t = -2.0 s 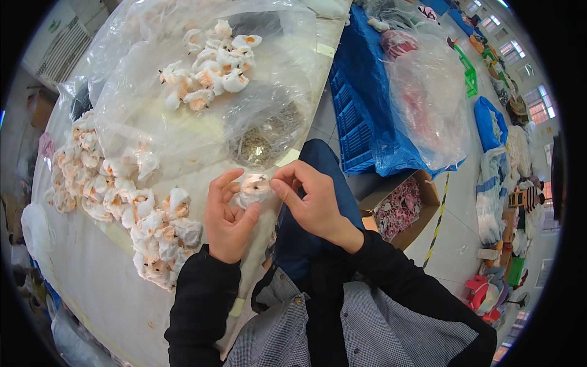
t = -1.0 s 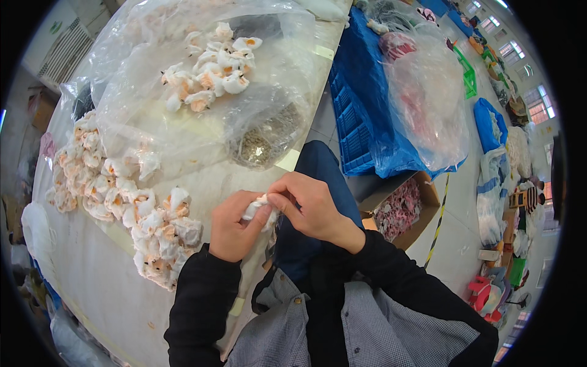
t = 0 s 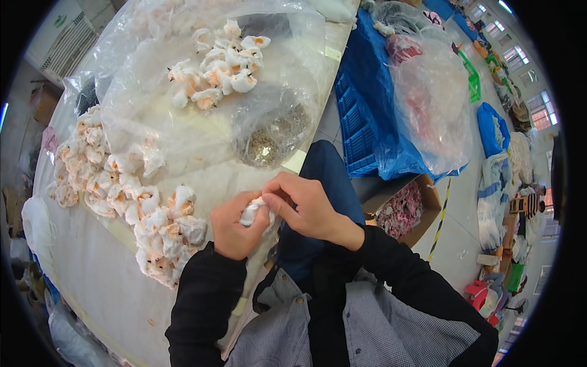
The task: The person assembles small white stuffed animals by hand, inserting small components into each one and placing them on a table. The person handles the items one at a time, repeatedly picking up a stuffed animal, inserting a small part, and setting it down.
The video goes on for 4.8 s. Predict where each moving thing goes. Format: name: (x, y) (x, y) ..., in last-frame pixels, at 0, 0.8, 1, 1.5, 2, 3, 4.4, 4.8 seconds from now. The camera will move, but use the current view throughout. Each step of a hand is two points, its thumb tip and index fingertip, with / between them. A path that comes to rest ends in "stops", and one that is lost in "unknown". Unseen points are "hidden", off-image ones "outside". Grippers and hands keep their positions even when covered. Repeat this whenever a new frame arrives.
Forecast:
left hand: (264, 206)/(262, 202) (250, 202)/(251, 203) (252, 197)/(252, 203) (254, 198)/(254, 199) (255, 199)/(255, 203) (262, 205)/(260, 204) (264, 210)/(261, 209) (261, 215)/(262, 210)
right hand: (267, 199)/(268, 194) (276, 137)/(278, 131) (276, 135)/(277, 131) (266, 145)/(268, 138) (264, 152)/(264, 148) (266, 199)/(269, 195) (270, 204)/(271, 198) (270, 209)/(274, 205)

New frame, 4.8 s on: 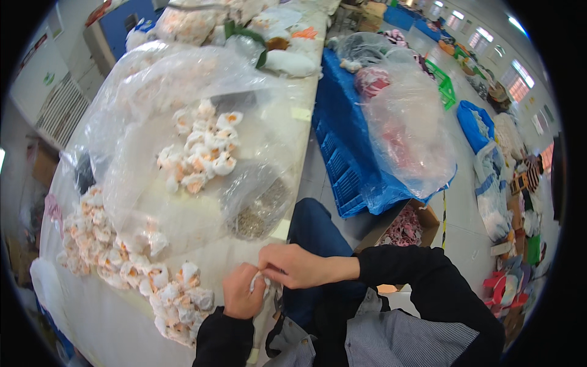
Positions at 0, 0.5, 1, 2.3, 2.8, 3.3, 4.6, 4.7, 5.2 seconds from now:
small white and peach plush toy: hidden hidden hidden (217, 267) (246, 249) (251, 254) (253, 254) stops
left hand: (260, 277)/(259, 274) (256, 274)/(255, 268) (137, 186)/(122, 164) (212, 278)/(205, 265) (248, 260)/(245, 249) (252, 261)/(239, 243) (252, 258)/(249, 245) stops
right hand: (265, 273)/(268, 268) (259, 271)/(262, 265) (234, 267)/(239, 265) (246, 261)/(240, 252) (259, 252)/(260, 245) (260, 255)/(256, 248) (264, 248)/(261, 239) (261, 249)/(259, 244) (261, 250)/(262, 246)

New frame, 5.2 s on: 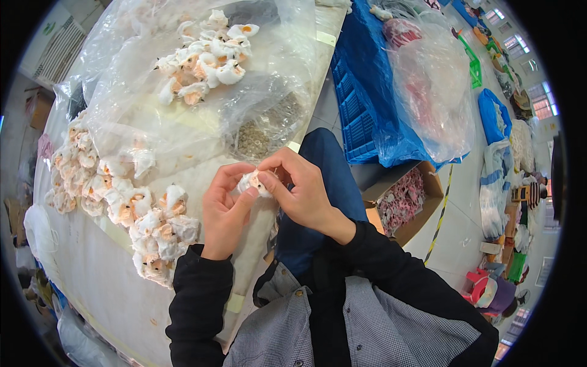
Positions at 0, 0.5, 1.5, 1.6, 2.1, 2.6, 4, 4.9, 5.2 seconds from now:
small white and peach plush toy: (254, 183) (248, 186) (251, 203) (249, 203) (238, 193) (238, 193) (244, 192) (234, 185) (243, 196)
left hand: (253, 188)/(248, 168) (245, 194)/(231, 170) (259, 198)/(259, 187) (257, 198)/(256, 189) (244, 189)/(242, 184) (244, 187)/(243, 182) (251, 188)/(254, 177) (237, 185)/(232, 171) (258, 194)/(253, 197)
right hand: (261, 176)/(264, 171) (253, 179)/(255, 177) (259, 187)/(266, 183) (257, 188)/(264, 185) (251, 148)/(251, 142) (248, 158)/(250, 155) (258, 182)/(257, 177) (256, 184)/(259, 178) (262, 187)/(263, 185)

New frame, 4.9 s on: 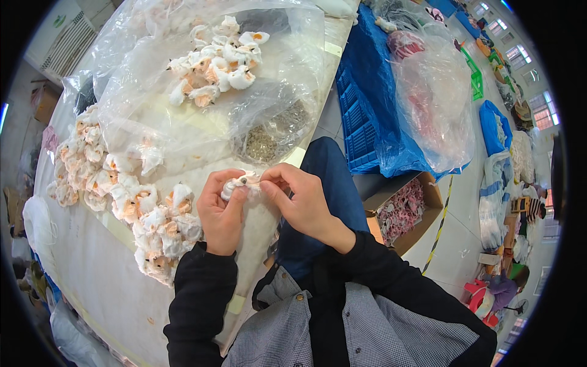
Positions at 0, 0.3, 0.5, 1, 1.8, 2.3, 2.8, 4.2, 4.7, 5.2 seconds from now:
small white and peach plush toy: (241, 186) (249, 198) (248, 203) (240, 201) (233, 196) (231, 195) (232, 194) (252, 236) (237, 232) (236, 228)
left hand: (244, 187)/(240, 173) (264, 196)/(258, 199) (260, 200)/(254, 204) (249, 196)/(242, 205) (239, 186)/(233, 202) (237, 186)/(231, 201) (239, 185)/(234, 200) (261, 228)/(253, 229) (240, 224)/(235, 229) (239, 223)/(240, 216)
right hand: (263, 186)/(266, 181) (268, 189)/(269, 187) (265, 192)/(266, 193) (270, 182)/(272, 182) (268, 144)/(266, 140) (264, 145)/(265, 140) (257, 170)/(258, 167) (214, 193)/(195, 170) (187, 187)/(175, 162) (217, 208)/(198, 177)

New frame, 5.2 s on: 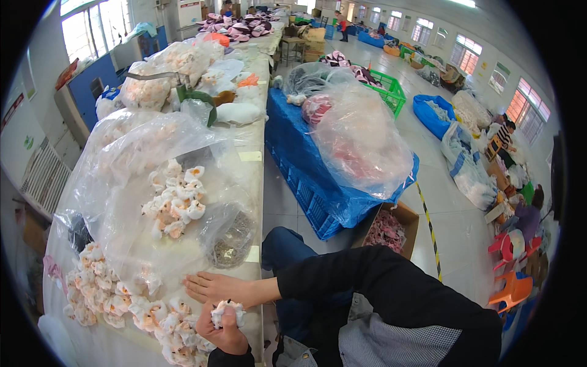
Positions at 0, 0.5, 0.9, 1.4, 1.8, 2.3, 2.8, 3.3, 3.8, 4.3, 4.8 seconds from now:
small white and peach plush toy: (227, 313) (241, 315) (244, 312) (243, 313) (241, 309) (254, 309) (251, 309) (234, 298) stops
left hand: (228, 309)/(228, 305) (243, 311)/(242, 309) (249, 307)/(244, 310) (246, 306)/(244, 308) (245, 304)/(245, 305) (258, 304)/(255, 307) (254, 306)/(252, 308) (235, 292)/(238, 297) (237, 292)/(240, 299) stops
right hand: (215, 308)/(191, 289) (213, 303)/(192, 280) (199, 303)/(182, 280) (205, 299)/(191, 283) (223, 299)/(207, 289) (212, 299)/(202, 292) (225, 316)/(220, 309) (244, 274)/(243, 278) (241, 281)/(242, 286) (244, 286)/(244, 282) (246, 288)/(247, 285)

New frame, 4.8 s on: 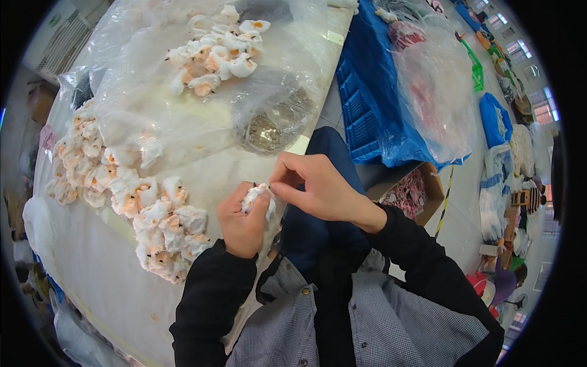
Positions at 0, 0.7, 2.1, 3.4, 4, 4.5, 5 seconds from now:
small white and peach plush toy: hidden hidden (125, 200) (260, 177) (252, 172) (251, 173) (261, 169)
left hand: (265, 192)/(263, 199) (269, 199)/(265, 199) (130, 194)/(121, 194) (256, 184)/(249, 190) (249, 179)/(241, 182) (245, 180)/(239, 185) (236, 179)/(229, 164)
right hand: (275, 189)/(278, 186) (278, 193)/(280, 188) (248, 186)/(241, 178) (277, 178)/(282, 177) (272, 179)/(274, 180) (272, 179)/(274, 178) (280, 172)/(283, 172)

